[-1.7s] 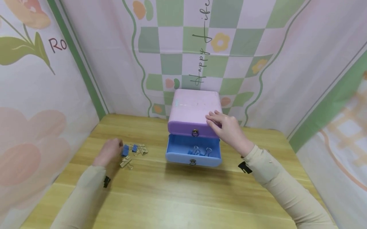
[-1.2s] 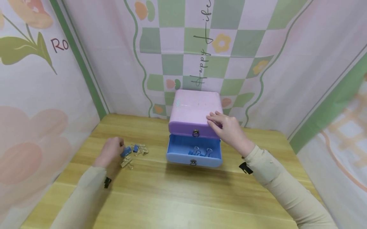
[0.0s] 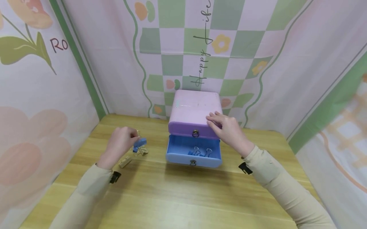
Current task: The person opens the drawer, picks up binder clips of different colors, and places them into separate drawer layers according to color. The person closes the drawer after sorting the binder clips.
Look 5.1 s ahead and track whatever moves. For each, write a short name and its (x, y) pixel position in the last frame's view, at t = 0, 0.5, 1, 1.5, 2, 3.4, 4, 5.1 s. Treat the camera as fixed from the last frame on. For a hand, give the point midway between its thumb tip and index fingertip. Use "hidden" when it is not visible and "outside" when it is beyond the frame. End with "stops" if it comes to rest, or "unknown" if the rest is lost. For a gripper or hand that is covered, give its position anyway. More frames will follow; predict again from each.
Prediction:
large blue binder clip: (140, 142) (147, 141) (156, 142) (164, 144) (171, 147) (179, 151) stops
left hand: (147, 140) (155, 137) (164, 139) (172, 141) (179, 143) (186, 147) (184, 148) unknown

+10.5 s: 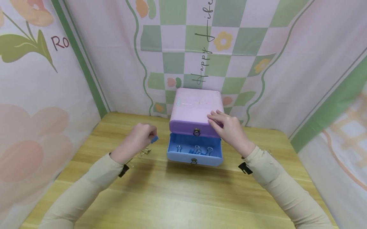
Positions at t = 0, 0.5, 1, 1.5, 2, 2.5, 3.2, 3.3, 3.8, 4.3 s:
small blue binder clip: (154, 139) (162, 138) (171, 141) (175, 143) (174, 148) (174, 148) (178, 147) stops
left hand: (162, 138) (170, 137) (179, 136) (185, 138) (185, 139) (183, 138) (187, 140) stops

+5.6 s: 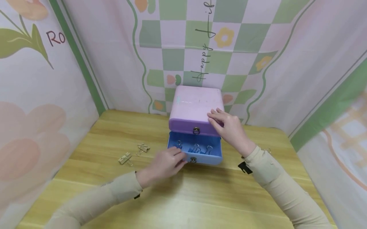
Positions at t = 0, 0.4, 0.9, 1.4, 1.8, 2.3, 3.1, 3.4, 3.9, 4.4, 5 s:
light blue drawer: (194, 154) (194, 154) (194, 154) (194, 154) (194, 152) (194, 151) (194, 146) (194, 146) (195, 144) stops
left hand: (194, 161) (196, 165) (198, 165) (199, 164) (199, 162) (200, 160) (201, 154) (201, 152) (201, 149) (201, 147) (202, 146)

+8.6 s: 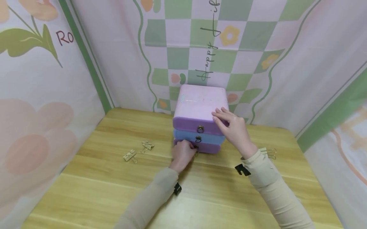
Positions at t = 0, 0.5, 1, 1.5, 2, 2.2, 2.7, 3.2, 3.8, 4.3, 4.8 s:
purple drawer: (197, 148) (197, 148) (198, 148) (197, 149) (197, 151) (197, 152) (197, 153) (197, 154) (197, 156) (196, 158) (196, 159)
left hand: (203, 151) (204, 151) (204, 151) (203, 153) (202, 157) (202, 158) (202, 160) (201, 162) (202, 164) (202, 166) (200, 168)

